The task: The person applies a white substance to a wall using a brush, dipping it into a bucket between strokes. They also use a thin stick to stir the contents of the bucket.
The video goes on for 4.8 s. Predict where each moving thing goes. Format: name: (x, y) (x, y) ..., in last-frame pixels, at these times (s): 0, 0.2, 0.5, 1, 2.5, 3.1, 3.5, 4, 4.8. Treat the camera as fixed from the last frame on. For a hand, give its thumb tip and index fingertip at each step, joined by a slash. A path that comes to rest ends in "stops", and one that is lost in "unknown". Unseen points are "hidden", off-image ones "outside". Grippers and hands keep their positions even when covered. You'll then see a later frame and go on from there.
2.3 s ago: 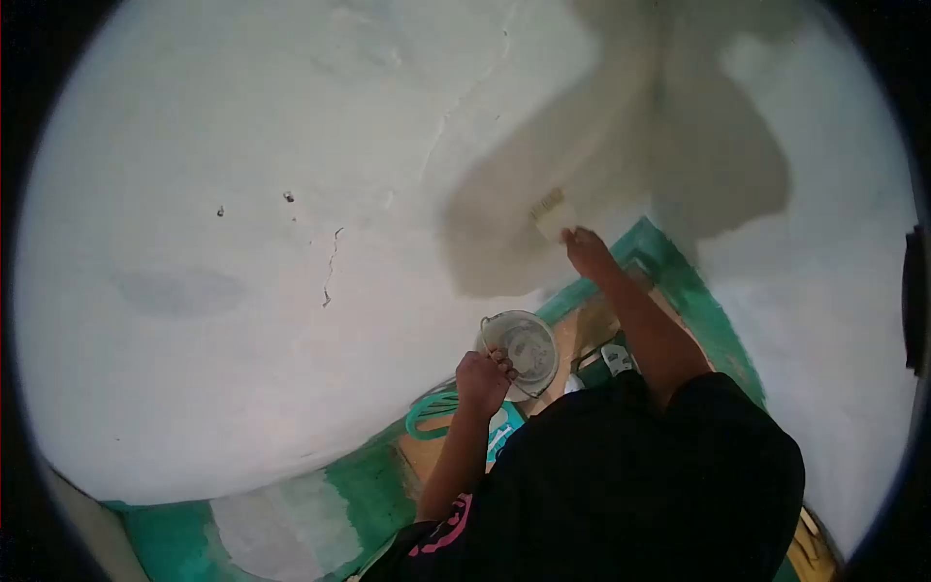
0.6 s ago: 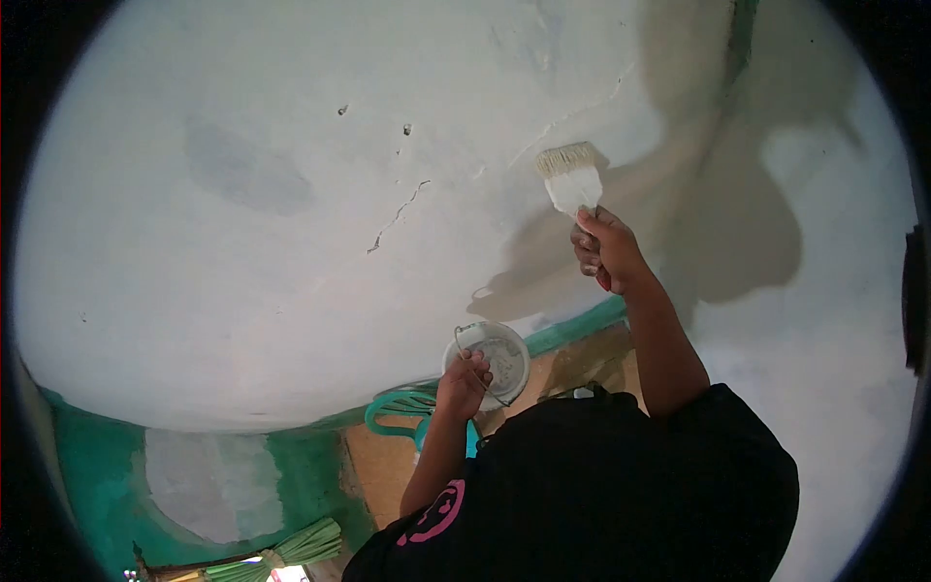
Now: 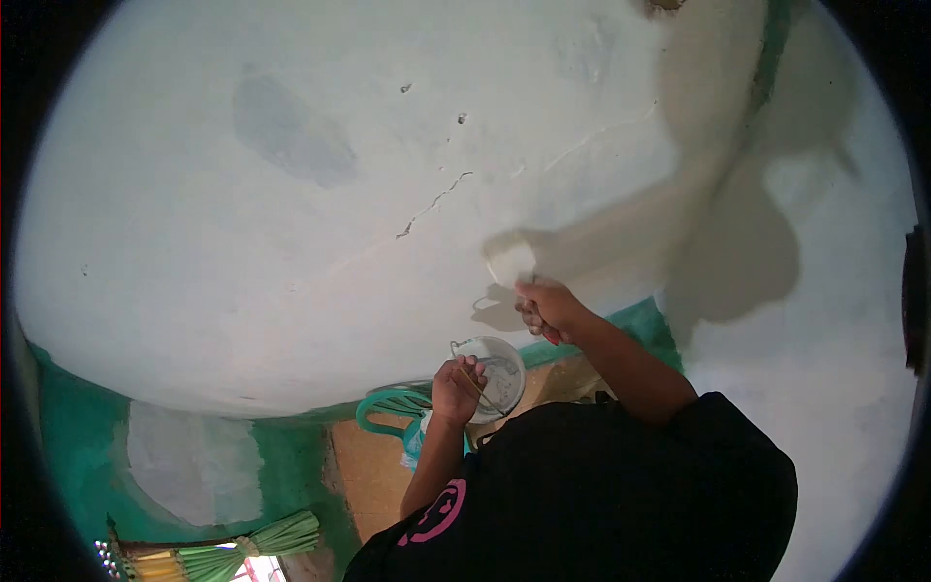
white paint bucket with wire handle: (487, 378) (481, 384) (468, 393) (474, 393) (483, 388) (520, 357) (537, 360) (528, 369) (508, 389)
wide paintbrush with red-tipped handle: (515, 271) (509, 235) (537, 305) (521, 286) (522, 273) (584, 317) (626, 264) (614, 263) (576, 252)
left hand: (457, 360)/(464, 359) (447, 368)/(456, 367) (436, 379)/(446, 379) (441, 381)/(446, 383) (465, 376)/(470, 378) (498, 345)/(501, 346) (513, 345)/(516, 347) (506, 355)/(510, 356) (496, 381)/(501, 383)
right hand: (518, 285)/(521, 297) (510, 257)/(511, 269) (534, 313)/(539, 324) (526, 302)/(527, 311) (533, 284)/(532, 296) (586, 329)/(582, 336) (628, 273)/(625, 281) (615, 279)/(612, 278) (584, 265)/(579, 268)

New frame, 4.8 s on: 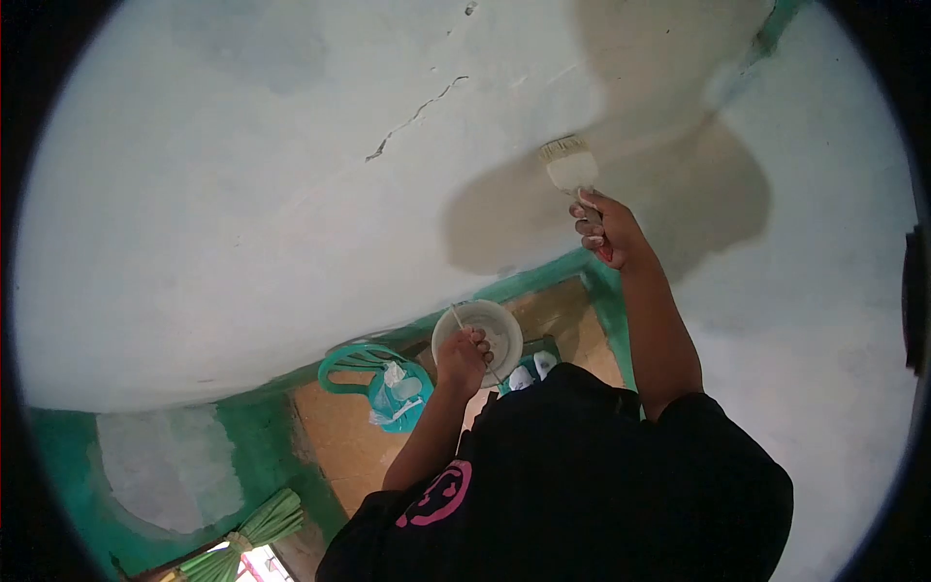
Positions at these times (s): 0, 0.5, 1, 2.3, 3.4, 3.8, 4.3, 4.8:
white paint bucket with wire handle: (477, 340) (480, 334) (484, 311) (554, 392) (667, 420) (658, 410) stops
wide paintbrush with red-tipped handle: (575, 175) (562, 214) (542, 276) (585, 378) (668, 425) (663, 432) (656, 426) (655, 410)
left hand: (463, 331)/(470, 333) (459, 329)/(460, 334) (477, 302)/(477, 314) (546, 380)/(556, 377) (668, 405)/(673, 408) (667, 407)/(670, 411) (662, 395)/(662, 408) (670, 386)/(669, 406)
right hand: (584, 191)/(577, 196) (564, 224)/(558, 238) (556, 288)/(557, 293) (596, 390)/(593, 382) (668, 446)/(666, 431) (663, 467)/(660, 435) (653, 429)/(658, 428) (653, 411)/(654, 410)

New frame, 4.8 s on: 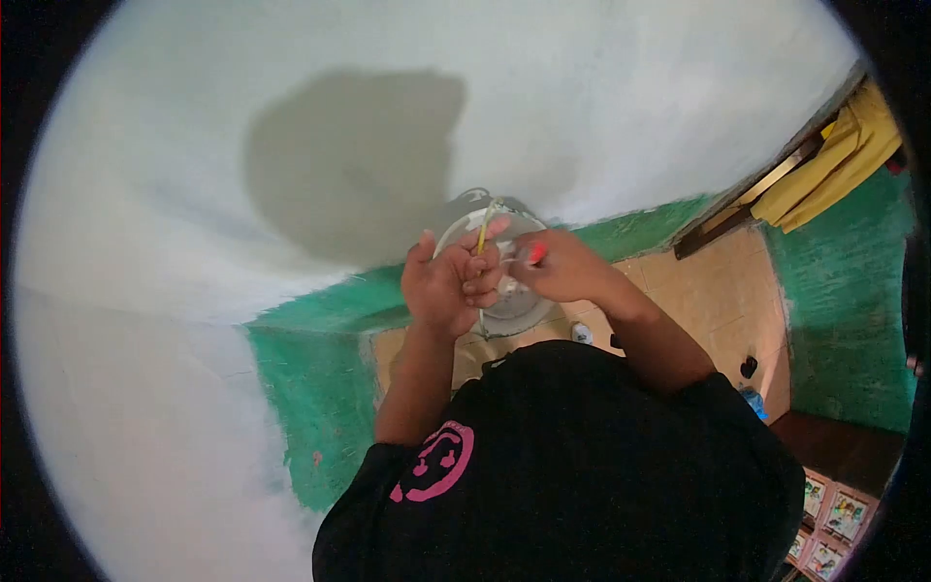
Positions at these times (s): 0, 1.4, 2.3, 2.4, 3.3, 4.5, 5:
white paint bucket with wire handle: (496, 272) (499, 307) (497, 292) (496, 294) (488, 287) (512, 274) (537, 263)
wide paintbrush with red-tipped handle: (519, 262) (630, 220) (597, 185) (620, 115) (704, 46) (585, 217) (662, 144)
left hand: (422, 232)/(504, 226) (419, 288)/(497, 249) (435, 262)/(494, 246) (435, 263)/(496, 247) (434, 260)/(492, 247) (451, 252)/(494, 248) (482, 238)/(517, 243)
right hand: (519, 269)/(520, 264) (690, 230)/(663, 232) (601, 199)/(597, 185) (629, 122)/(618, 115) (716, 84)/(707, 50) (585, 234)/(587, 216) (667, 173)/(671, 144)

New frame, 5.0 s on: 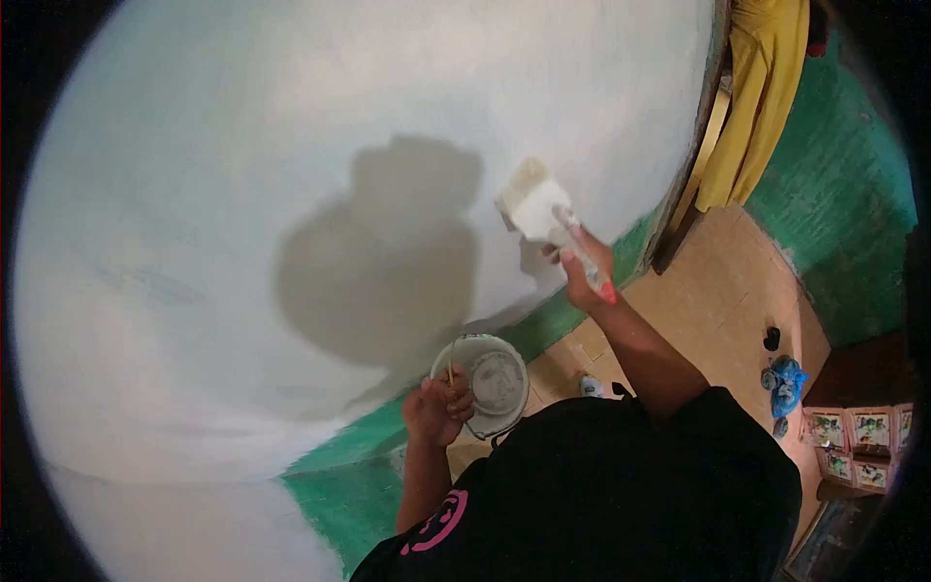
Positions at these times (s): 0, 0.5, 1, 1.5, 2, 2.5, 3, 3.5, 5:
white paint bucket with wire handle: (482, 384) (524, 352) (533, 340) (480, 373) (491, 369) (523, 361) (557, 350) (556, 336) (560, 329)
wide paintbrush with red-tipped handle: (553, 221) (620, 197) (624, 210) (584, 226) (610, 6) (620, 127) (539, 180) (605, 66) (602, 172)
left hand: (423, 383)/(460, 372) (484, 350)/(510, 342) (491, 335)/(521, 330) (466, 369)/(490, 361) (475, 357)/(505, 348) (492, 345)/(523, 338) (509, 344)/(540, 330) (522, 327)/(549, 313) (522, 317)/(544, 309)
right hand: (568, 249)/(564, 214) (637, 202)/(619, 186) (635, 213)/(621, 204) (601, 233)/(590, 216) (618, 32)/(611, 13) (649, 151)/(635, 129) (576, 197)/(560, 174) (632, 95)/(617, 81) (613, 183)/(600, 179)

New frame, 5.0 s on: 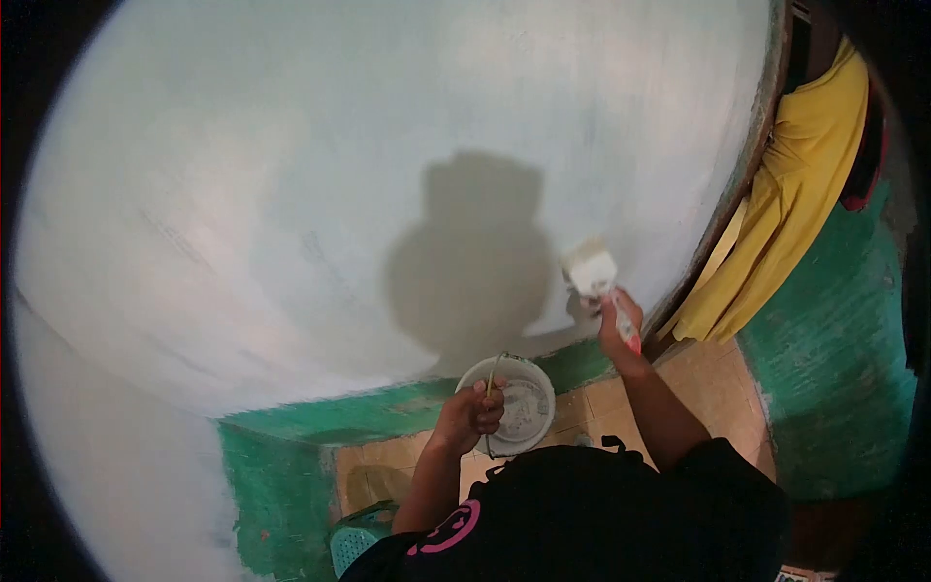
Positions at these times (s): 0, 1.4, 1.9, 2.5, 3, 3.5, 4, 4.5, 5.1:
white paint bucket with wire handle: (506, 404) (524, 421) (520, 410) (512, 405) (512, 399) (517, 395) (525, 390) (511, 385) (517, 393)
wide paintbrush with red-tipped handle: (599, 282) (621, 318) (602, 378) (515, 389) (511, 388) (531, 384) (531, 386) (552, 376) (568, 365)
left hand: (477, 383)/(501, 383) (487, 408)/(513, 401) (500, 390)/(521, 388) (534, 413)/(551, 405) (531, 422)/(545, 410) (530, 410)/(546, 401) (540, 412)/(554, 403) (513, 396)/(522, 382) (512, 392)/(522, 383)
right hand: (605, 296)/(596, 287) (625, 337)/(623, 327) (616, 374)/(607, 371) (512, 418)/(513, 400) (511, 412)/(517, 394) (523, 402)/(533, 377) (520, 392)/(528, 377) (551, 376)/(560, 374) (605, 346)/(584, 360)

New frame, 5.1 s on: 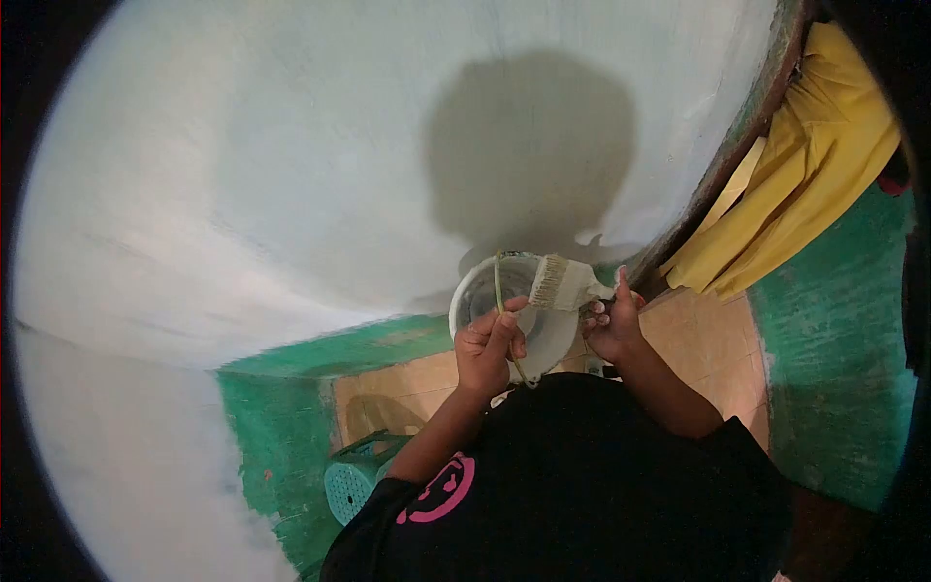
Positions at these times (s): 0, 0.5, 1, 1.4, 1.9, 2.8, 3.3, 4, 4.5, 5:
white paint bucket with wire handle: (514, 317) (511, 307) (522, 299) (532, 290) (528, 300) (563, 289) (538, 307) (519, 318) (514, 327) (525, 329)
wide paintbrush with red-tipped handle: (577, 287) (558, 301) (557, 294) (558, 289) (579, 302) (613, 290) (616, 291) (620, 269) (668, 240) (779, 156)
left hand: (507, 315)/(521, 304) (506, 314)/(518, 297) (527, 339)/(535, 320) (546, 341)/(552, 322) (560, 338)/(563, 314) (568, 343)/(575, 331) (560, 338)/(567, 328) (486, 301)/(499, 291) (494, 309)/(495, 318) (491, 313)/(489, 327)
right hand: (622, 268)/(597, 283) (560, 311)/(563, 296) (559, 311)/(555, 287) (560, 310)/(553, 289) (578, 316)/(574, 297) (619, 299)/(615, 287) (658, 289)/(644, 288) (666, 264)/(630, 270) (700, 253)/(682, 245) (785, 193)/(800, 170)

